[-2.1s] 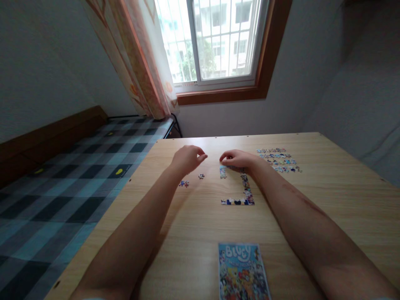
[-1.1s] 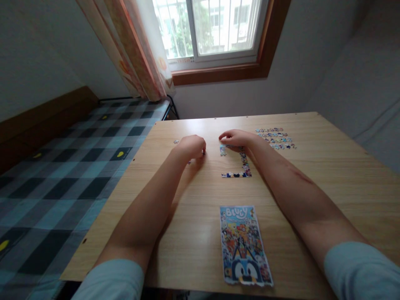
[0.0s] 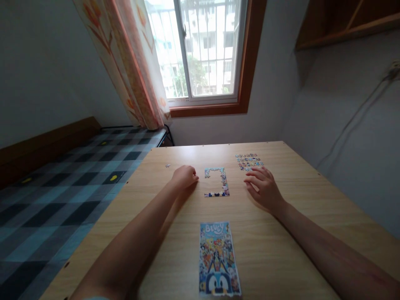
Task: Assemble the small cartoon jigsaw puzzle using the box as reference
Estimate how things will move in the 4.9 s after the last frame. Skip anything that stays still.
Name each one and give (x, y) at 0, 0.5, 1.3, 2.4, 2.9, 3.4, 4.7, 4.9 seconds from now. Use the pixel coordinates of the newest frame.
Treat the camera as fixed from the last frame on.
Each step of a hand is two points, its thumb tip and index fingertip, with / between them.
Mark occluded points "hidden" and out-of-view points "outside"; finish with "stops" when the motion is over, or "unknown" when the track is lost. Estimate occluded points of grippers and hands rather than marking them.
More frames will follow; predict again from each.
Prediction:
left hand: (197, 177)/(195, 178) (196, 180)/(196, 180) (197, 179)/(197, 179) (208, 180)/(208, 179) (207, 180)/(209, 178) (205, 179)/(207, 181) (194, 178)/(200, 180) (193, 177)/(198, 180)
right hand: (248, 183)/(244, 183) (247, 183)/(243, 183) (248, 184)/(243, 184) (245, 186)/(241, 186) (246, 185)/(242, 185) (250, 183)/(247, 183) (256, 180)/(253, 181) (256, 181)/(253, 182)

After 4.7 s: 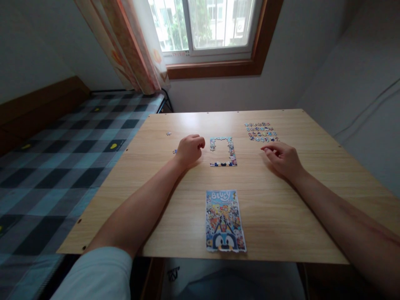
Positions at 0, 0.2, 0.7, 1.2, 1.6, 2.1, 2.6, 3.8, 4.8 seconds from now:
small cartoon jigsaw piece: (177, 151) (177, 151) (177, 151) (177, 151) (177, 151) (192, 152) (206, 153) (212, 151) (211, 151)
left hand: (197, 146)/(203, 149) (195, 145)/(200, 149) (157, 126)/(164, 124) (161, 133)/(164, 133) (175, 152)/(178, 149) (184, 152)/(183, 151) (204, 154)/(204, 153) (211, 152)/(213, 153) (207, 150)/(210, 153)
right hand: (266, 150)/(262, 151) (265, 151)/(261, 152) (266, 151)/(261, 152) (263, 153)/(259, 155) (262, 153)/(258, 155) (261, 152)/(257, 154) stops

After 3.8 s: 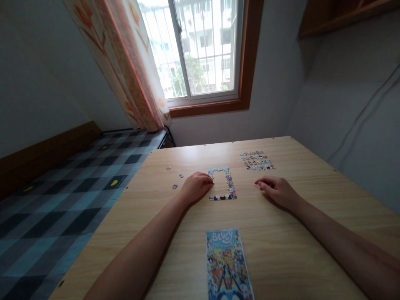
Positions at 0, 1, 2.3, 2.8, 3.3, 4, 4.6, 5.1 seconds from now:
small cartoon jigsaw piece: (168, 168) (168, 168) (168, 168) (168, 168) (168, 168) (172, 165) (176, 161) (202, 185)
left hand: (212, 185)/(214, 185) (208, 183)/(211, 185) (208, 182)/(213, 185) (173, 161)/(178, 161) (162, 167)/(167, 167) (169, 173)/(170, 171) (178, 162)/(177, 159) (202, 183)/(201, 183)

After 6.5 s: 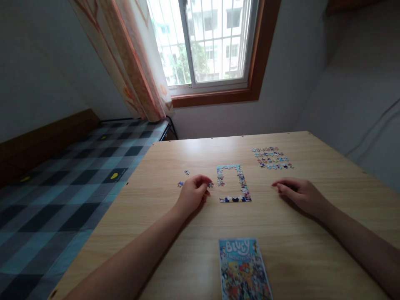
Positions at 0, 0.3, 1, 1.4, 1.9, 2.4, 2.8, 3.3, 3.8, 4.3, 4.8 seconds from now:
small cartoon jigsaw piece: (211, 185) (211, 188) (207, 191) (208, 191) (217, 187) (220, 186) stops
left hand: (208, 184)/(211, 184) (207, 188)/(212, 186) (204, 191)/(208, 189) (206, 191)/(207, 193) (214, 188)/(215, 188) (218, 186)/(220, 187) (222, 189)/(225, 187) (221, 188)/(224, 186) (224, 188)/(226, 187) (216, 178)/(217, 179) (179, 174)/(177, 174)

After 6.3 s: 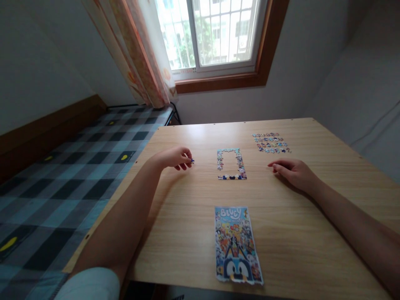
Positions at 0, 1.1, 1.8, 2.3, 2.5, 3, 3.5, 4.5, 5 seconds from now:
small cartoon jigsaw piece: (192, 162) (182, 166) stops
small cartoon jigsaw piece: (188, 153) (188, 153) (190, 156) (196, 159) (206, 164) (218, 169) stops
left hand: (193, 163)/(190, 162) (181, 158)/(181, 159) (186, 156)/(188, 156) (192, 160)/(194, 161) (201, 164)/(204, 165) (214, 170)/(216, 170) (215, 170)/(218, 169) (218, 171)/(220, 172) (218, 171)/(221, 172)

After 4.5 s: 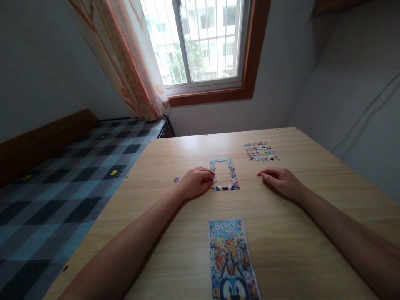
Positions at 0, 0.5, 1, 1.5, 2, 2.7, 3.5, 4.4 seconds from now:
small cartoon jigsaw piece: (176, 179) (176, 179) (176, 179) (177, 178) (180, 181) (203, 174) (213, 183) (214, 182)
left hand: (212, 183)/(214, 183) (212, 182)/(215, 183) (184, 171)/(186, 170) (174, 182)/(176, 180) (179, 184)/(178, 182) (203, 174)/(203, 173) (212, 185)/(214, 183) (213, 185)/(215, 182)
right hand: (262, 176)/(258, 177) (262, 175)/(258, 177) (262, 176)/(258, 178) (262, 176)/(258, 177) (262, 176)/(258, 178) (262, 177)/(257, 178) (262, 177)/(257, 178) (232, 177)/(225, 178)

